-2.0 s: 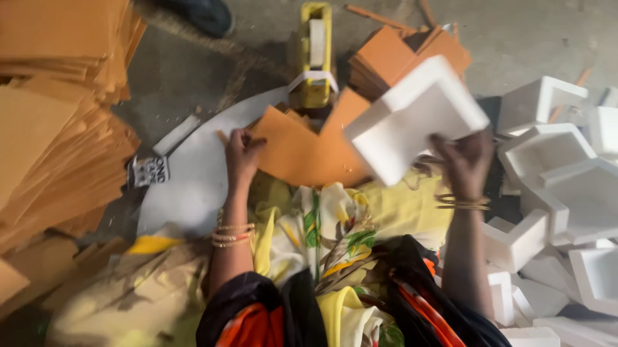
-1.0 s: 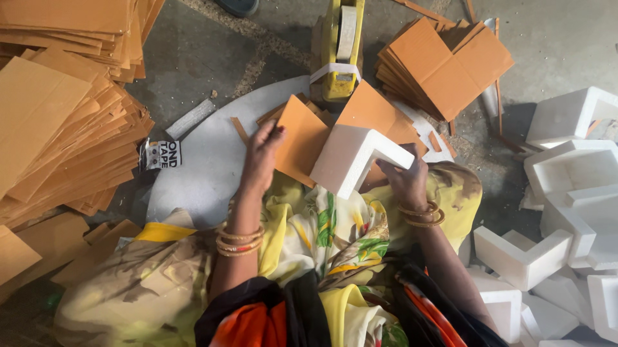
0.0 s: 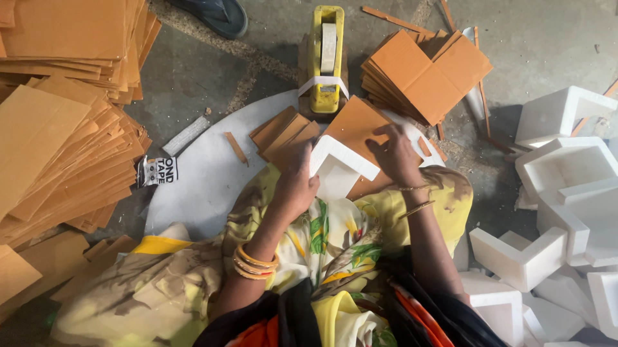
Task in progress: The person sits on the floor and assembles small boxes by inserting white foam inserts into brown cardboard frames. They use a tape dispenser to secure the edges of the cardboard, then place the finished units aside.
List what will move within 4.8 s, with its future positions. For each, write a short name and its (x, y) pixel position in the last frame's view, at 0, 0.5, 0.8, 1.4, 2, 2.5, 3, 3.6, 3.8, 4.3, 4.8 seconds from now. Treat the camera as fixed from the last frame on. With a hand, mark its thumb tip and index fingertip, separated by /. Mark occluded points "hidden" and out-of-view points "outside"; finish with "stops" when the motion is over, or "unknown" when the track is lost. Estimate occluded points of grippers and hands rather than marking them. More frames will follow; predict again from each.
white foam corner insert: (340, 166) (346, 161) (352, 147) (375, 154) (393, 155) (388, 159) (384, 159) (367, 157) (371, 156) (368, 145) (374, 137)
large brown L-shaped cardboard: (353, 130) (360, 124) (356, 123) (396, 122) (413, 120) (410, 123) (402, 122) (370, 139) (374, 140) (379, 117) (375, 107)
left hand: (316, 176)/(307, 141) (323, 172)/(311, 139) (333, 159)/(323, 126) (349, 168)/(340, 136) (359, 160)/(373, 126) (350, 159)/(369, 132) (349, 163)/(365, 133) (341, 146)/(346, 105) (343, 144)/(357, 105) (362, 138)/(355, 96) (375, 129)/(365, 103)
right hand: (367, 146)/(376, 133) (381, 129)/(395, 109) (363, 153)/(374, 132) (414, 132)/(410, 123) (430, 127)/(429, 114) (430, 128)/(430, 116) (416, 137)/(409, 131) (391, 177)/(381, 140) (370, 174)/(381, 142) (384, 143)/(386, 117) (406, 113)/(399, 92)

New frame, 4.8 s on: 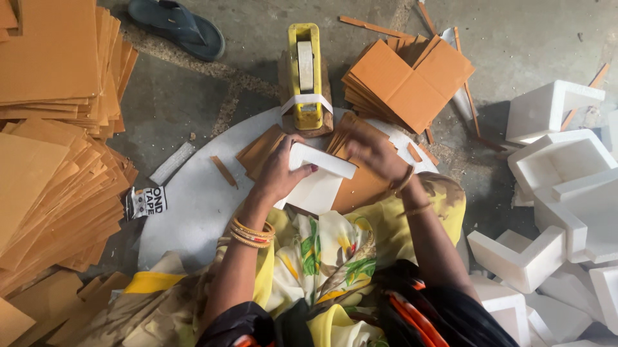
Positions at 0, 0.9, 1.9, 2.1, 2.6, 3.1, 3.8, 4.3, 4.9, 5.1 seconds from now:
white foam corner insert: (317, 175) (315, 179) (312, 157) (315, 155) (303, 159) (282, 153) (280, 155) (297, 144) (295, 142) (290, 145)
small brown L-shaped cardboard: hidden (410, 77) (323, 197) (327, 192) (319, 177) (300, 177) (301, 184) (311, 173) (314, 172) (310, 176)
left hand: (316, 167)/(303, 142) (312, 170)/(299, 141) (309, 164)/(293, 144) (314, 162)/(293, 141) (312, 164)/(290, 140) (286, 158)/(263, 139) (287, 159)/(267, 144) (303, 147)/(283, 131) (301, 149)/(282, 133) (298, 152)/(276, 135)
right hand: (345, 148)/(339, 124) (397, 116)/(422, 65) (299, 230)/(312, 190) (302, 221)/(312, 185) (297, 205)/(299, 171) (291, 211)/(282, 177) (305, 91)/(302, 97) (320, 166)/(318, 163) (316, 154)/(330, 164) (330, 155)/(341, 157)

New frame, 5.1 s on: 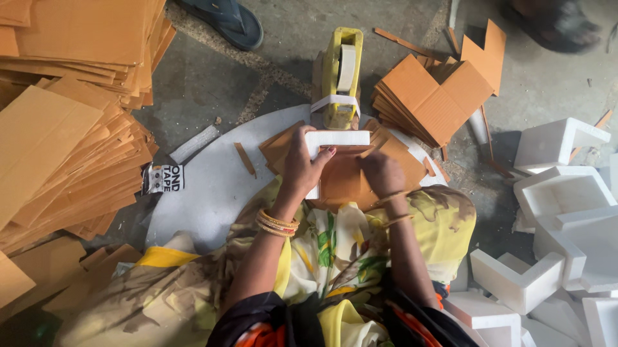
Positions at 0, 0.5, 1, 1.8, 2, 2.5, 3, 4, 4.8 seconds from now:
white foam corner insert: (326, 142) (329, 147) (327, 142) (335, 180) (339, 193) (328, 186) (322, 143) (329, 143) (335, 135)
large brown L-shaped cardboard: hidden hidden hidden (332, 160) (338, 168) (334, 164) (302, 177) hidden hidden
small brown L-shaped cardboard: (340, 173) (341, 176) (340, 173) (348, 198) (353, 206) (341, 202) (336, 172) (332, 179) (336, 167)
left hand: (332, 149)/(315, 130) (334, 154)/(316, 133) (333, 150)/(314, 130) (332, 187)/(319, 162) (333, 199)/(320, 175) (323, 194)/(304, 170) (323, 193)/(301, 164) (328, 150)/(325, 129) (333, 140)/(326, 125)
right hand: (356, 157)/(365, 161) (348, 119)/(355, 93) (346, 122)/(351, 91) (351, 154)/(356, 117) (348, 165)/(356, 121) (365, 148)/(351, 143) (349, 152)/(353, 129) (343, 156)/(344, 134) (342, 165)/(342, 164)

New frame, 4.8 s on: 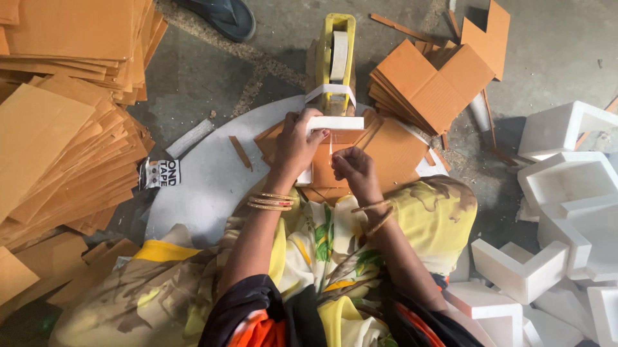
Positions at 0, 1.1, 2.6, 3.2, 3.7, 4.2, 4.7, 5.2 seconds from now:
white foam corner insert: (328, 125) (330, 139) (339, 190) (318, 128) (324, 138) (326, 136) (330, 128) (331, 130)
large brown L-shaped cardboard: hidden hidden (331, 161) (300, 124) hidden hidden hidden hidden
small brown L-shaped cardboard: (330, 159) (331, 172) (336, 205) (321, 162) (330, 174) (330, 170) (334, 162) (335, 166)
left hand: (326, 131)/(318, 116) (325, 147)/(323, 126) (326, 196)/(334, 177) (294, 166)/(278, 148) (332, 146)/(320, 119) (328, 143)/(319, 123) (331, 135)/(325, 118) (329, 138)/(325, 118)
right hand: (337, 157)/(337, 156) (364, 135)/(362, 114) (341, 159)/(353, 122) (347, 160)/(350, 147) (341, 155)/(343, 132) (340, 83)/(338, 88) (344, 152)/(342, 153) (338, 144)/(360, 142)

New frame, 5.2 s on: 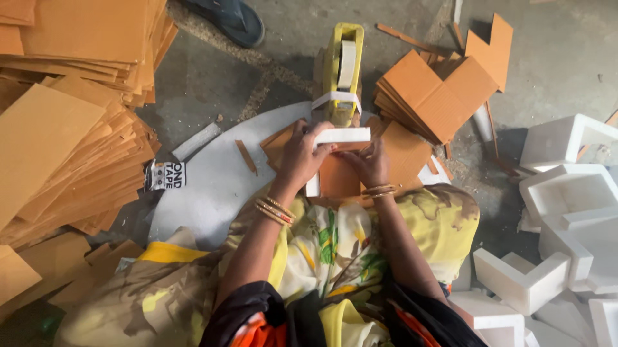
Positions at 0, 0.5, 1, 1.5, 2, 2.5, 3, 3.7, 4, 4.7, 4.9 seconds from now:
white foam corner insert: (336, 137) (333, 143) (335, 137) (325, 154) (323, 182) (310, 185) (328, 136) (321, 162) (317, 186) (324, 176) (333, 171)
large brown L-shaped cardboard: hidden hidden hidden (309, 140) (314, 159) (308, 165) (316, 127) (351, 138) (345, 161) (353, 167) (360, 159)
small brown L-shaped cardboard: (339, 173) (338, 176) (340, 172) (324, 180) (325, 198) (317, 203) (333, 175) (329, 182) hidden hidden hidden
left hand: (334, 144)/(331, 125) (332, 152)/(328, 128) (335, 146)/(334, 125) (312, 171)/(313, 150) (311, 193)/(316, 174) (303, 197)/(303, 177) (320, 171)/(300, 147) (316, 174)/(298, 147) (316, 167)/(308, 147) (329, 149)/(329, 133) (341, 137)/(342, 124)
right hand: (342, 151)/(364, 149) (349, 115)/(356, 90) (344, 112)/(346, 86) (333, 128)/(328, 101) (325, 156)/(331, 115) (333, 141)/(322, 136) (345, 156)/(358, 131) (349, 185)/(350, 148) (323, 210)/(323, 175) (359, 117)/(358, 119) (361, 147)/(357, 140)

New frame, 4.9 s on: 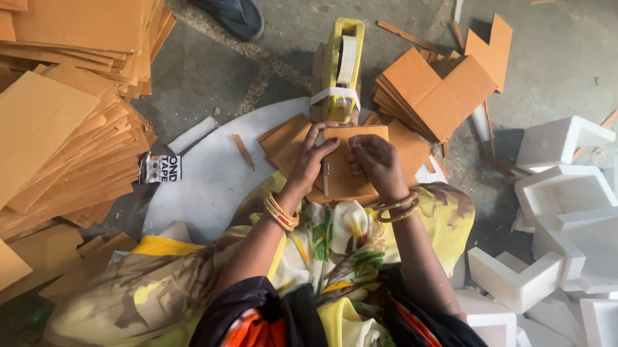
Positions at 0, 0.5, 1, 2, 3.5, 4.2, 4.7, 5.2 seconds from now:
white foam corner insert: (326, 173) (323, 173) (320, 153) (326, 156) (331, 170) (325, 176) (307, 165) hidden
large brown L-shaped cardboard: (353, 162) (352, 162) (351, 160) (358, 164) (366, 181) (359, 184) (355, 176) hidden
left hand: (335, 140)/(336, 127) (342, 136)/(333, 127) (345, 146)/(332, 127) (351, 157)/(337, 125) (355, 213)/(346, 159) (344, 222)/(333, 155) (295, 189)/(287, 139) (290, 171)/(283, 141)
right hand: (355, 150)/(351, 143) (351, 156)/(368, 116) (354, 176)/(361, 137) (350, 106)/(359, 78) (388, 144)/(391, 119) (363, 144)/(365, 129) (381, 154)/(369, 149) outside

